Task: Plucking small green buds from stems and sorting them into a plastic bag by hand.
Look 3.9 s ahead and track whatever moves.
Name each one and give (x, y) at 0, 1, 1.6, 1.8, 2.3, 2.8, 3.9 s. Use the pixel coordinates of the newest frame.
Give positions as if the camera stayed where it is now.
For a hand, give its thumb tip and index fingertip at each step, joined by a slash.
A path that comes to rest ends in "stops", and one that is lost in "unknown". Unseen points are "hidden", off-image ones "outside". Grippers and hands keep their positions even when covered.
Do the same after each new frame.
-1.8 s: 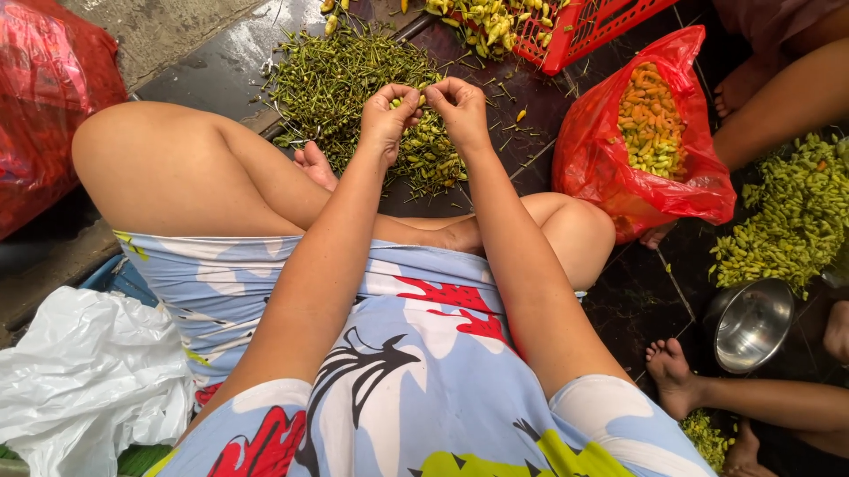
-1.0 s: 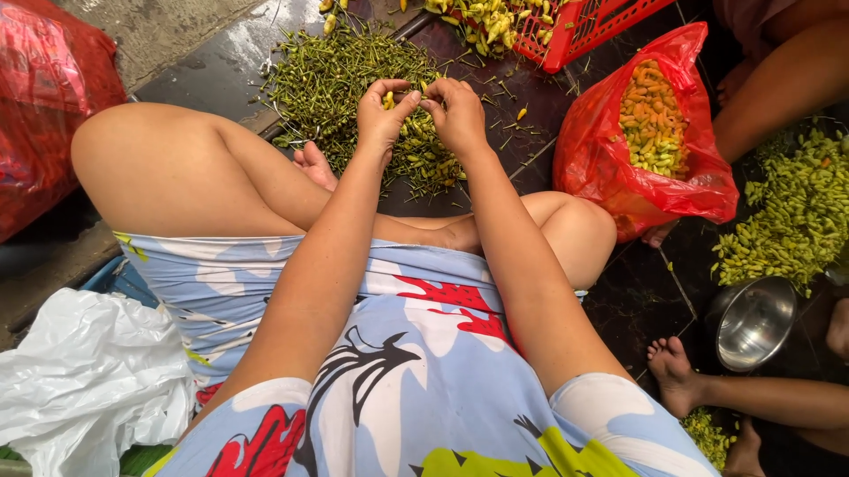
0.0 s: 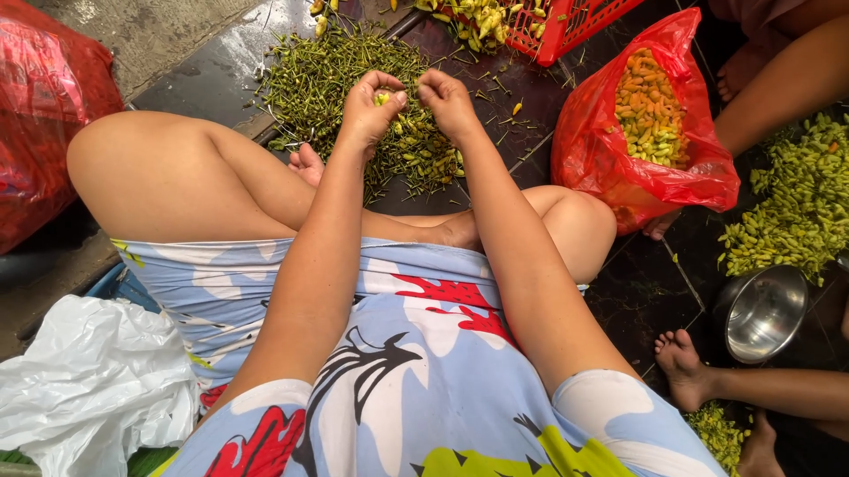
left hand: (406, 97)/(401, 87) (399, 83)/(390, 85) (421, 93)/(413, 90) (409, 86)/(405, 76) (402, 84)/(394, 77) (387, 73)/(394, 77) (414, 81)/(409, 84)
right hand: (417, 90)/(417, 92) (417, 85)/(421, 85) (421, 77)/(425, 94) (450, 64)/(451, 59) (413, 89)/(418, 90) (452, 84)/(456, 67) (421, 80)/(419, 85)

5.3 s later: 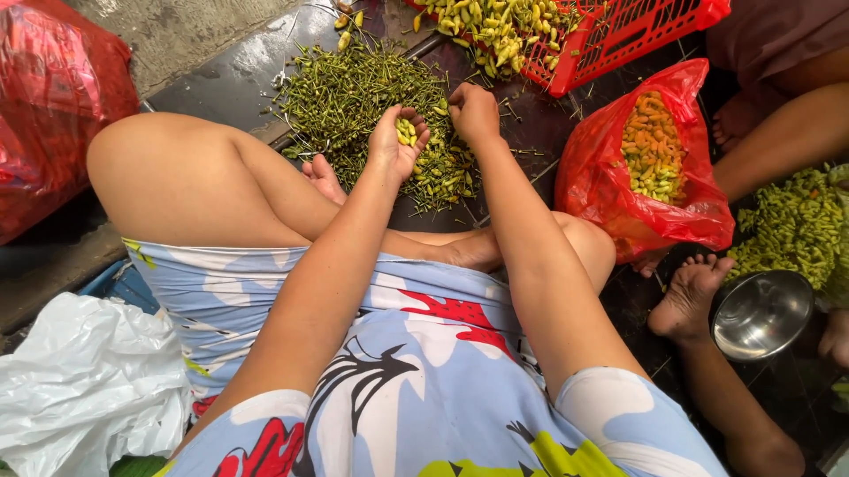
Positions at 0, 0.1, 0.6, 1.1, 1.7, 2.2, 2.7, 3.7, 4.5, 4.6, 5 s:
handful of small green buds: (406, 133) (407, 131) (417, 117) (420, 125) (411, 120) (413, 118) (401, 109) (405, 118) (394, 126) stops
left hand: (399, 105)/(411, 111) (403, 104)/(413, 108) (441, 109)/(435, 111) (426, 100)/(431, 100) (437, 115)/(429, 112) (420, 94)/(416, 96) (401, 87)/(396, 84) (399, 85)/(410, 91) (384, 99)/(396, 100) (384, 94)/(399, 98) (388, 91)/(398, 98)
right hand: (453, 106)/(451, 103) (462, 106)/(464, 87) (443, 103)/(443, 107) (436, 165)/(435, 153) (437, 116)/(434, 111) (426, 137)/(425, 118) (439, 117)/(435, 110) (416, 182)/(423, 170) (408, 155)/(413, 139) (410, 145)/(409, 142) (414, 138)/(418, 133)

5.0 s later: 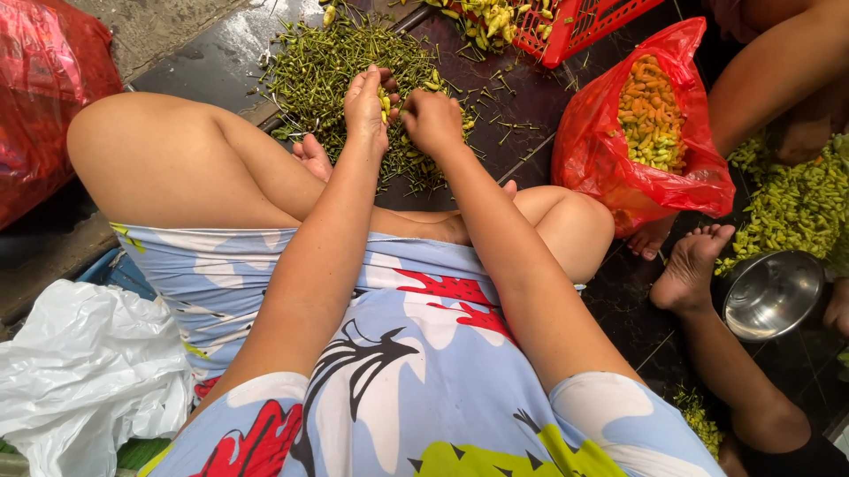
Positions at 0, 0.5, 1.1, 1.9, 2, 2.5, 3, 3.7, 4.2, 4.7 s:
handful of small green buds: (385, 103) (397, 97) (392, 93) (400, 91) (394, 89) (398, 98) stops
left hand: (374, 66)/(385, 72) (417, 86)/(416, 85) (376, 56)/(398, 69) (424, 87)/(420, 84) (416, 81)/(413, 77) (397, 68)/(401, 67) (414, 77)/(411, 79) (395, 76)/(404, 71) (420, 81)/(418, 83) (404, 67)/(407, 71)
right hand: (404, 114)/(408, 110) (423, 81)/(427, 95) (411, 132)/(416, 121) (442, 71)/(443, 68) (458, 61)/(456, 67) (438, 82)/(445, 82) (428, 83)/(429, 91) (440, 67)/(439, 71) (427, 89)/(427, 102) (422, 171)/(443, 114)

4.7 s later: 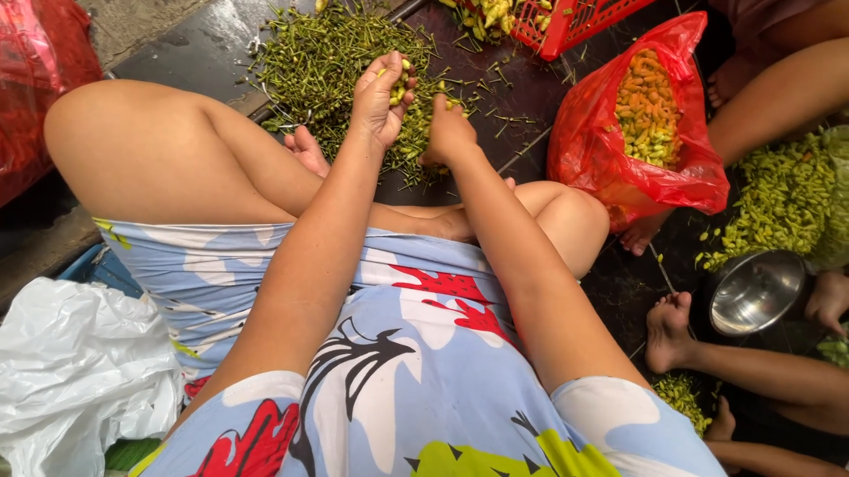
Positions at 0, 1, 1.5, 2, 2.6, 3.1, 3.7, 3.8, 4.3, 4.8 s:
handful of small green buds: (397, 91) (388, 78) (394, 99) (392, 93) (401, 96) (393, 96) (402, 98) (401, 95) (385, 87) (340, 40)
left hand: (399, 55)/(402, 60) (394, 52)/(387, 38) (418, 81)/(408, 79) (392, 55)/(399, 57) (421, 75)/(416, 82) (396, 64)/(398, 65) (418, 76)/(416, 83) (417, 75)/(416, 83) (383, 54)/(383, 58) (318, 3)/(332, 2)
right hand: (417, 163)/(439, 105) (417, 104)/(414, 92) (426, 88)/(430, 83) (416, 114)/(419, 103) (424, 72)/(435, 69) (417, 94)/(409, 77) (424, 68)/(423, 70) (423, 64)/(423, 72) (400, 133)/(406, 127) (392, 134)/(400, 116)

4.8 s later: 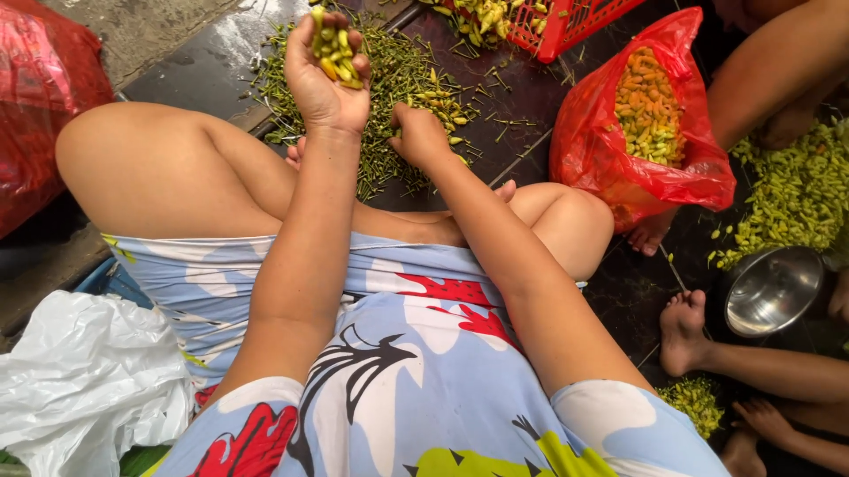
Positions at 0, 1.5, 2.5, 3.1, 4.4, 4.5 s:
handful of small green buds: (334, 54) (440, 108) (758, 125) hidden hidden hidden
left hand: (311, 20)/(325, 18) (431, 97)/(466, 78) (345, 45)/(362, 15) (391, 75)/(400, 68) (443, 134)/(436, 137) (456, 134)/(446, 129)
right hand: (392, 143)/(399, 125) (461, 78)/(435, 55) (807, 110)/(798, 103) (468, 150)/(473, 137) (456, 136)/(457, 129) (457, 131)/(453, 129)

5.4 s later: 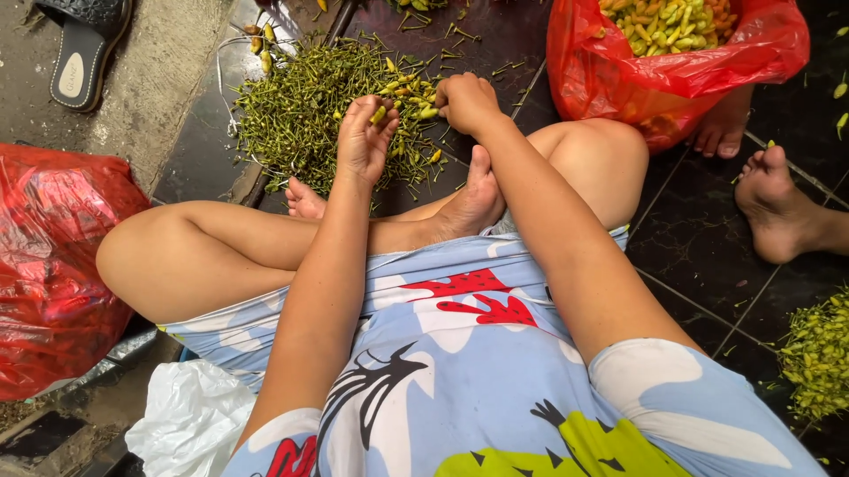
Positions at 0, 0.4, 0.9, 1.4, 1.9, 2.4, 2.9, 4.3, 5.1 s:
few small green buds: (379, 115) (388, 118) (378, 120) (389, 124) (387, 124) (383, 123) (382, 124) (354, 121) (369, 120)
left hand: (372, 99)/(373, 101) (405, 113)/(398, 110) (378, 106)/(375, 99) (404, 113)/(398, 109) (408, 111)/(404, 117) (390, 110)/(383, 103) (393, 105)/(389, 102) (356, 97)/(355, 91) (392, 110)/(384, 108)
right hand: (442, 112)/(437, 108) (409, 113)/(406, 113) (442, 122)/(428, 116) (404, 113)/(393, 89) (403, 99)/(412, 105) (415, 109)/(417, 92) (402, 106)/(403, 100) (405, 131)/(400, 125) (401, 110)/(397, 105)

